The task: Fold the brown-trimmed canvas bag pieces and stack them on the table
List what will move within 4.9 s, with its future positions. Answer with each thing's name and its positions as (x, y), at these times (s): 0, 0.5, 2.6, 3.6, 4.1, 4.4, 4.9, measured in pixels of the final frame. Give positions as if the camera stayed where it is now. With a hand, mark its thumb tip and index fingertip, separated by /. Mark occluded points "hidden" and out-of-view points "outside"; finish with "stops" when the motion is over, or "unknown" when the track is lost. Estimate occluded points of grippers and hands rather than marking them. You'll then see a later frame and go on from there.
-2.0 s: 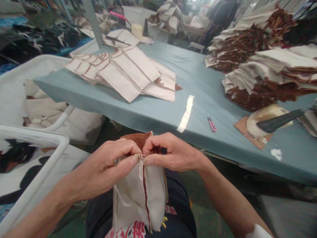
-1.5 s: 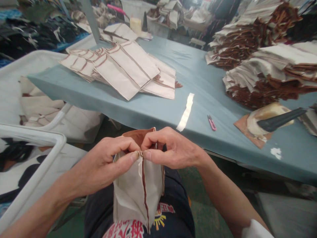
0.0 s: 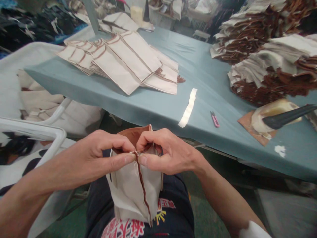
brown-trimmed cream canvas bag piece: (137, 177) (137, 176) (137, 181) (133, 185) (133, 187) (137, 193) (126, 189)
left hand: (133, 155)/(131, 164) (128, 149)/(127, 161) (121, 162)/(126, 161) (127, 165)/(129, 171) (127, 165)/(115, 187) (130, 171)/(114, 192) unknown
right hand: (139, 159)/(144, 160) (141, 154)/(144, 156) (137, 164)/(139, 165) (141, 166)/(140, 168) (142, 171)/(142, 174) (130, 184)/(144, 180) (141, 170)/(152, 159)

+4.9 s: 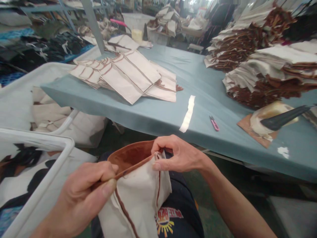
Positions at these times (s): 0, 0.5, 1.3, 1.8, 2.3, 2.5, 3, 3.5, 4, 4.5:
brown-trimmed cream canvas bag piece: (135, 189) (137, 190) (152, 183) (157, 183) (156, 185) (153, 187) stops
right hand: (147, 171)/(157, 162) (148, 176)/(158, 168) (152, 162)/(153, 164) (151, 164)/(157, 164) (150, 164)/(156, 167) (151, 166)/(151, 166) (150, 163)/(150, 169) (148, 166)/(153, 175) (152, 163)/(154, 171) (148, 167)/(151, 172)

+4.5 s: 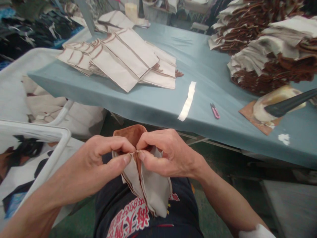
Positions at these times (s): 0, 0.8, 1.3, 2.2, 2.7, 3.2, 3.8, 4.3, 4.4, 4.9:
brown-trimmed cream canvas bag piece: (144, 173) (138, 177) (140, 176) (135, 177) (133, 177) (132, 178) (136, 177) (142, 174) (143, 173) (147, 173)
left hand: (127, 154)/(133, 167) (123, 156)/(124, 169) (123, 151)/(123, 164) (116, 163)/(120, 171) (107, 165)/(129, 163) (117, 164)/(125, 164) (125, 156)/(126, 161) (137, 151)/(128, 167) (138, 149)/(129, 168) (138, 146)/(124, 166)
right hand: (141, 154)/(144, 160) (135, 153)/(138, 161) (137, 154)/(138, 156) (131, 154)/(129, 160) (134, 163)/(132, 167) (137, 164)/(133, 170) (140, 163)/(136, 169) (145, 154)/(143, 161) (147, 151)/(146, 160) (142, 154)/(152, 160)

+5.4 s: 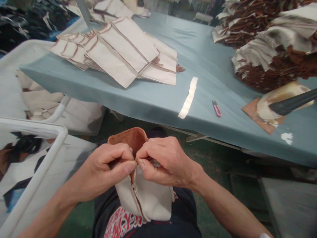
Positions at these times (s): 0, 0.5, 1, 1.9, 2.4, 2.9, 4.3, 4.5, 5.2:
brown-trimmed cream canvas bag piece: (142, 180) (144, 188) (123, 187) (137, 184) (135, 183) (131, 187) (134, 187) (135, 186) (135, 184)
left hand: (134, 159)/(124, 176) (121, 180)/(112, 195) (86, 165)/(74, 183) (130, 151)/(129, 166) (130, 152)/(128, 168) (124, 158)/(117, 171) (119, 153)/(118, 165) (119, 154)/(120, 167) (122, 152)/(118, 164)
right hand: (141, 158)/(142, 169) (125, 176)/(143, 172) (138, 165)/(145, 157) (132, 160)/(140, 149) (130, 161)/(142, 158) (126, 161)/(135, 159) (131, 152)/(132, 153) (128, 155)/(132, 155) (125, 153)/(130, 152)

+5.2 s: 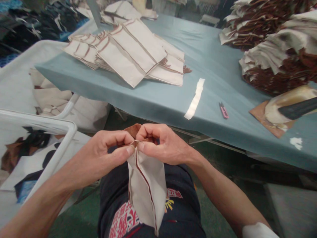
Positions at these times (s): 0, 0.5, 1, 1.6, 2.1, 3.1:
right hand: (137, 149)/(141, 148) (135, 149)/(140, 149) (136, 153)/(142, 150) (139, 153)/(148, 153) (137, 154)/(146, 155) (136, 153)/(144, 153)

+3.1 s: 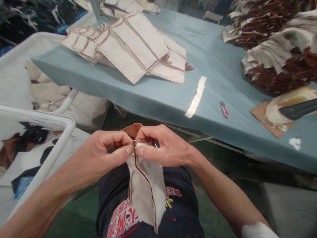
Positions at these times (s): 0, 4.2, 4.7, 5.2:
brown-trimmed cream canvas bag piece: (146, 177) hidden hidden (132, 153)
pink thread snips: (224, 110) (157, 150) (151, 148) (150, 149)
right hand: (136, 150)/(144, 151) (154, 150)/(158, 160) (149, 147)/(152, 157) (149, 147)/(152, 155)

